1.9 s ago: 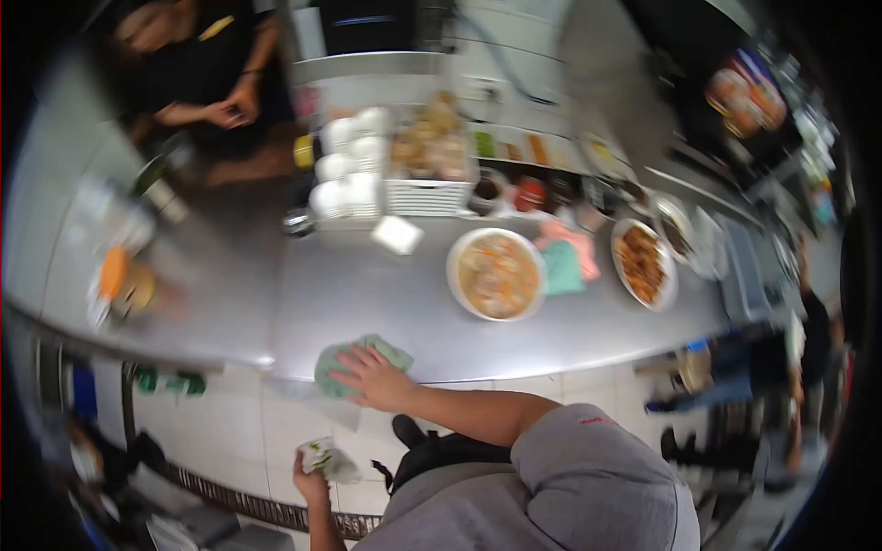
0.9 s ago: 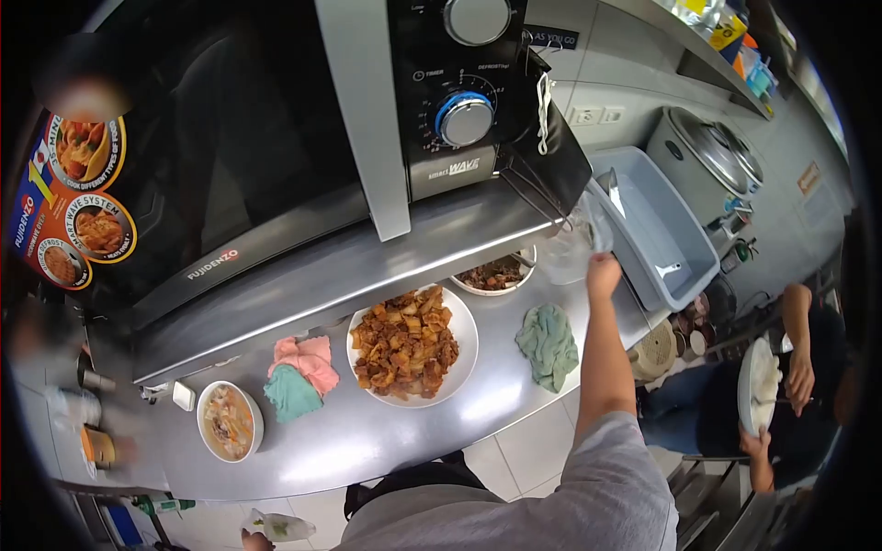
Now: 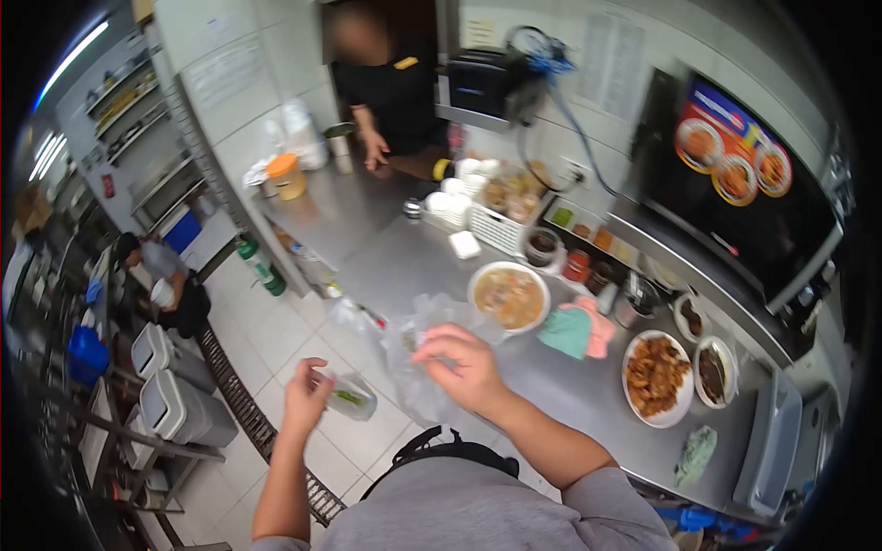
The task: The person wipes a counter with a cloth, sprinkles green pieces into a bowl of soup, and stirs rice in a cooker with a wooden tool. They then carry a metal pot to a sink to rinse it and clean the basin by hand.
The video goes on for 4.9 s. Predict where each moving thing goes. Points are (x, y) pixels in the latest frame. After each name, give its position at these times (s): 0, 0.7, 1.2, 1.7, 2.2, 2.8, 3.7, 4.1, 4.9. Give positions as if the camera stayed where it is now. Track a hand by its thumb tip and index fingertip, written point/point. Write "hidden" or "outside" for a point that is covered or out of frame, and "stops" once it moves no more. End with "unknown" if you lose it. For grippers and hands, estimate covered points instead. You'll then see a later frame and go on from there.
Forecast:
light green wiping cloth: (696, 455) (696, 455) (696, 455) (696, 455) (625, 434) (335, 243) (432, 154) (326, 209) (362, 154)
small plastic bag with green scraps: (349, 397) (240, 413) (249, 408) (258, 403) (267, 398) (242, 363) (243, 287) (271, 202) hidden
crumpled clear plastic bag: (434, 351) (224, 385) (254, 395) (251, 380) (247, 359) (226, 339) (230, 265) (262, 195) (246, 190)
plastic tub with orange lid: (287, 176) (287, 176) (287, 176) (287, 176) (287, 176) (287, 176) (287, 176) (287, 176) (246, 190)
left hand: (332, 378)/(326, 369) (225, 403)/(224, 407) (251, 403)/(243, 397) unknown
right hand: (430, 365)/(422, 359) (366, 369)/(368, 361) (517, 443)/(517, 444) unknown

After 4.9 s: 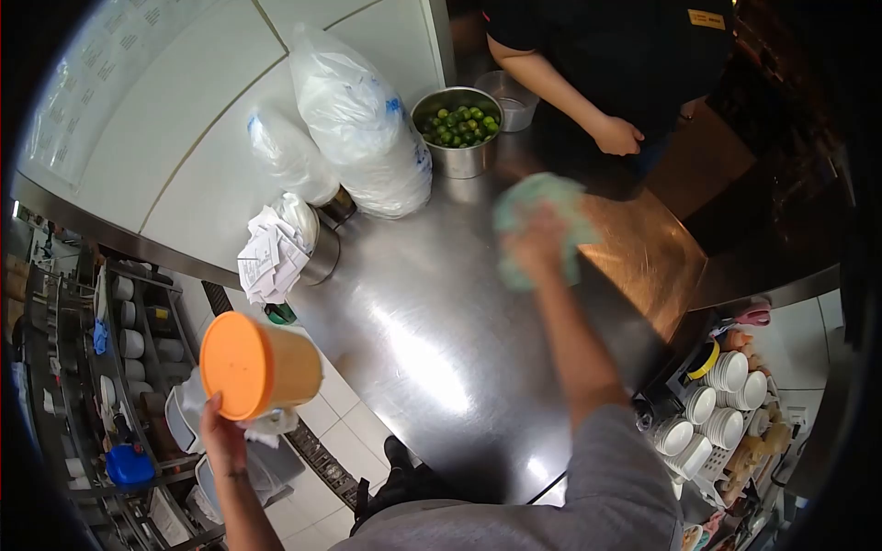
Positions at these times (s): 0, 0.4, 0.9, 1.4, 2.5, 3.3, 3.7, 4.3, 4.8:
light green wiping cloth: (540, 227) (507, 306) (480, 218) (568, 440) outside (594, 505) stops
small plastic bag with green scraps: hidden hidden hidden (336, 383) (352, 484) (357, 538) (254, 513) (156, 464) (113, 430)
crumpled clear plastic bag: (269, 424) (258, 433) (251, 460) (274, 361) (346, 465) (329, 515) (243, 488) (152, 425) (104, 421)
plastic tub with orange lid: (258, 366) (235, 377) (247, 393) (355, 288) (365, 276) stops
left hand: (216, 393)/(228, 381) (201, 404)/(211, 400) (213, 420)/(223, 411) (304, 322)/(317, 330) (312, 463)/(322, 464) (333, 532)/(325, 528) (226, 491)/(220, 488) (141, 437)/(140, 437) (106, 432)/(106, 432)
right hand: (508, 242)/(520, 211) (504, 341)/(502, 312) (440, 235)/(450, 205) (538, 450)/(567, 434) outside (562, 529)/(584, 512) (369, 485)/(369, 468) (233, 353)/(233, 346) (166, 365)/(171, 362)

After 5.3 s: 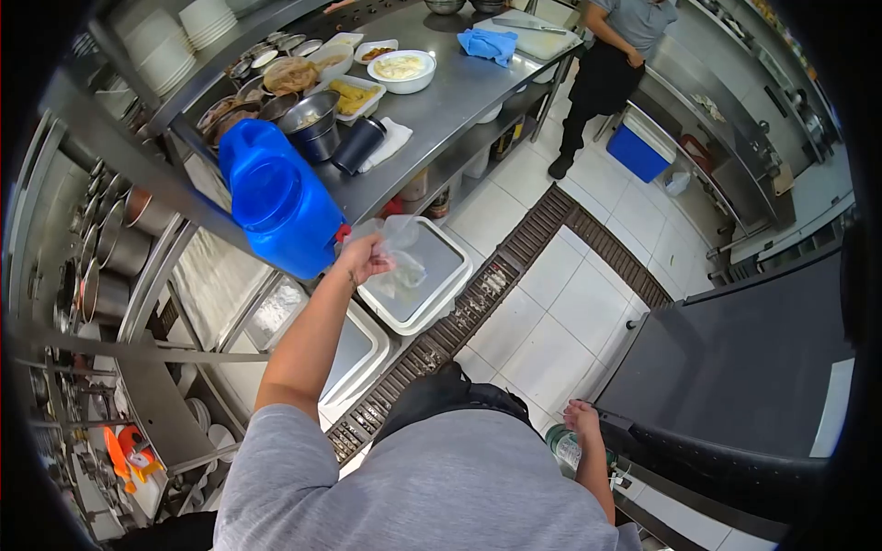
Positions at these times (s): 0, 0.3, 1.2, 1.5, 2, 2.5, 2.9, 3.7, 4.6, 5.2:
crumpled clear plastic bag: (386, 241) (368, 269) (388, 276) hidden hidden hidden hidden hidden hidden hidden
left hand: (380, 237)/(381, 245) (377, 279)/(379, 279) (398, 284)/(386, 283) (458, 283)/(449, 279) (568, 336)/(562, 329) outside outside outside outside outside
right hand: (569, 408)/(568, 403) (550, 445)/(554, 439) (551, 473)/(556, 470) (530, 500)/(534, 499) (449, 537)/(444, 537) outside outside outside outside outside

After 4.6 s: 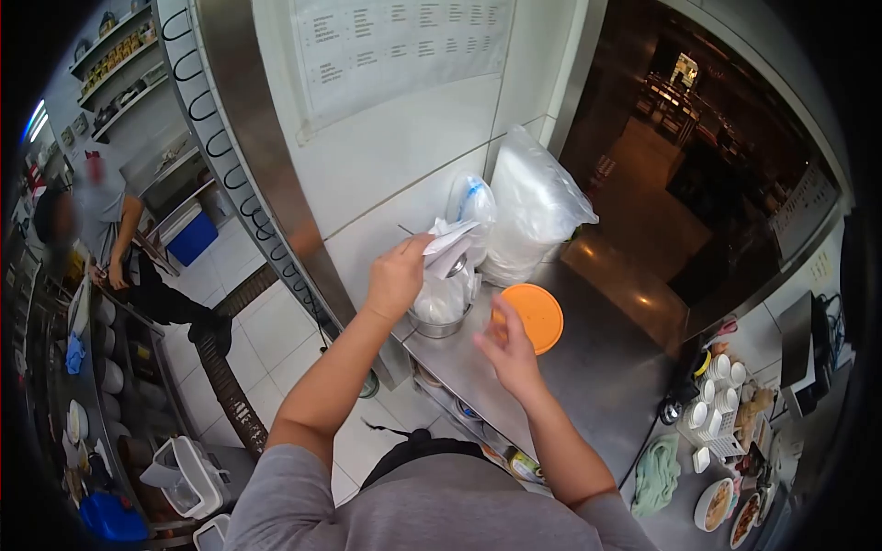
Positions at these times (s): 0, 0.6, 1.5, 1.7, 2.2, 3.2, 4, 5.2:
light green wiping cloth: (656, 475) (656, 475) (656, 475) (656, 475) (656, 475) (656, 475) (656, 475) outside
bunch of white paper receipts: (449, 244) (454, 259) (275, 489) (250, 536) (208, 541) hidden hidden hidden
metal receipt spike with round base: (452, 262) (479, 282) hidden hidden hidden hidden hidden hidden
grey swing lid of trash bin: (211, 539) (211, 539) (211, 539) (211, 539) (127, 531) (168, 535) hidden hidden
left hand: (422, 255)/(428, 239) (452, 270)/(444, 261) (268, 507)/(267, 511) (243, 550)/(240, 549) (193, 548)/(194, 549) (206, 449)/(198, 438) (422, 495)/(431, 491) outside
right hand: (477, 341)/(496, 304) (472, 293)/(482, 256) (422, 315)/(430, 291) (374, 358)/(379, 330) (287, 469)/(277, 456) (380, 513)/(388, 505) outside outside

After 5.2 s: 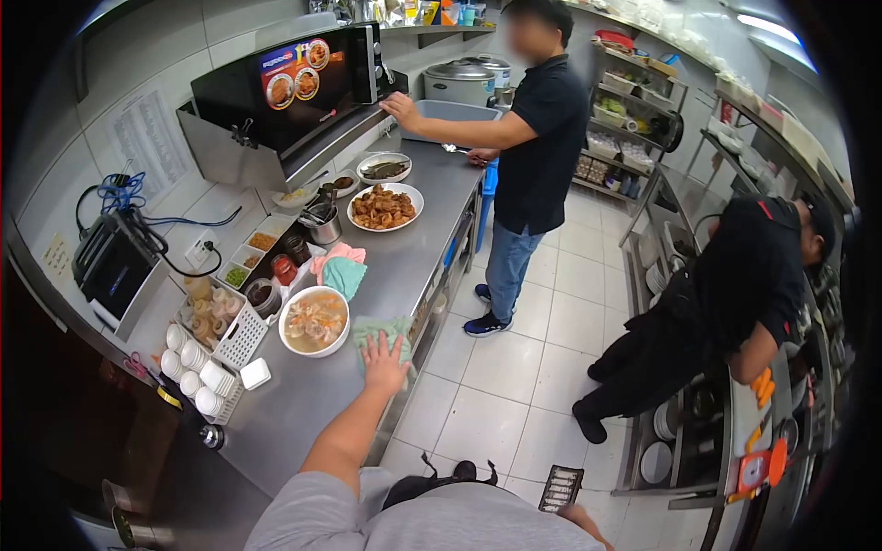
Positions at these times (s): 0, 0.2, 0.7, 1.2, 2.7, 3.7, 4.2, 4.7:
light green wiping cloth: (382, 344) (404, 294) (428, 212) (502, 171) hidden hidden hidden hidden
left hand: (408, 364)/(395, 336) (424, 307)/(397, 283) (473, 241)/(458, 226) (606, 209)/(604, 207) (553, 119)/(546, 120) (510, 80)/(505, 80) unknown
right hand: (556, 513)/(559, 512) (576, 439)/(577, 437) (586, 427)/(585, 430) (620, 262)/(619, 266) (566, 122)/(564, 123) (482, 54)/(479, 52) (485, 38)/(481, 37) (483, 51)/(480, 50)

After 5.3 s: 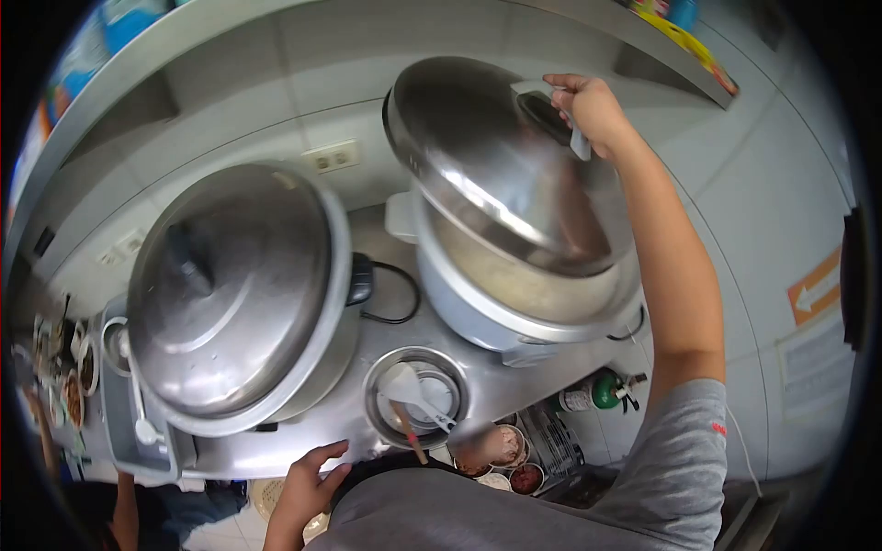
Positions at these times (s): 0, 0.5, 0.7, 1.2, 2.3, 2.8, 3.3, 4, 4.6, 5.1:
steel rice cooker lid with white handle: (507, 165) (236, 233) (218, 241) (230, 241) stops
wooden-handled rice tool: (409, 431) (409, 431) (409, 431) (409, 431) (498, 190) (516, 182) (483, 176) (520, 203) (571, 161) (612, 212)
left hand: (348, 469)/(342, 446) (281, 496)/(277, 471) (227, 493)/(224, 474) (112, 428)/(111, 414) (483, 333)/(447, 295) (499, 323)/(451, 289) unknown
right hand: (557, 94)/(547, 81) (221, 151)/(214, 142) (204, 172)/(200, 166) (214, 360)/(234, 352) (524, 185)/(530, 189) (536, 185)/(551, 183) (503, 178)/(520, 173) (536, 193)/(544, 191) (600, 161)/(608, 161) (638, 212)/(641, 213)

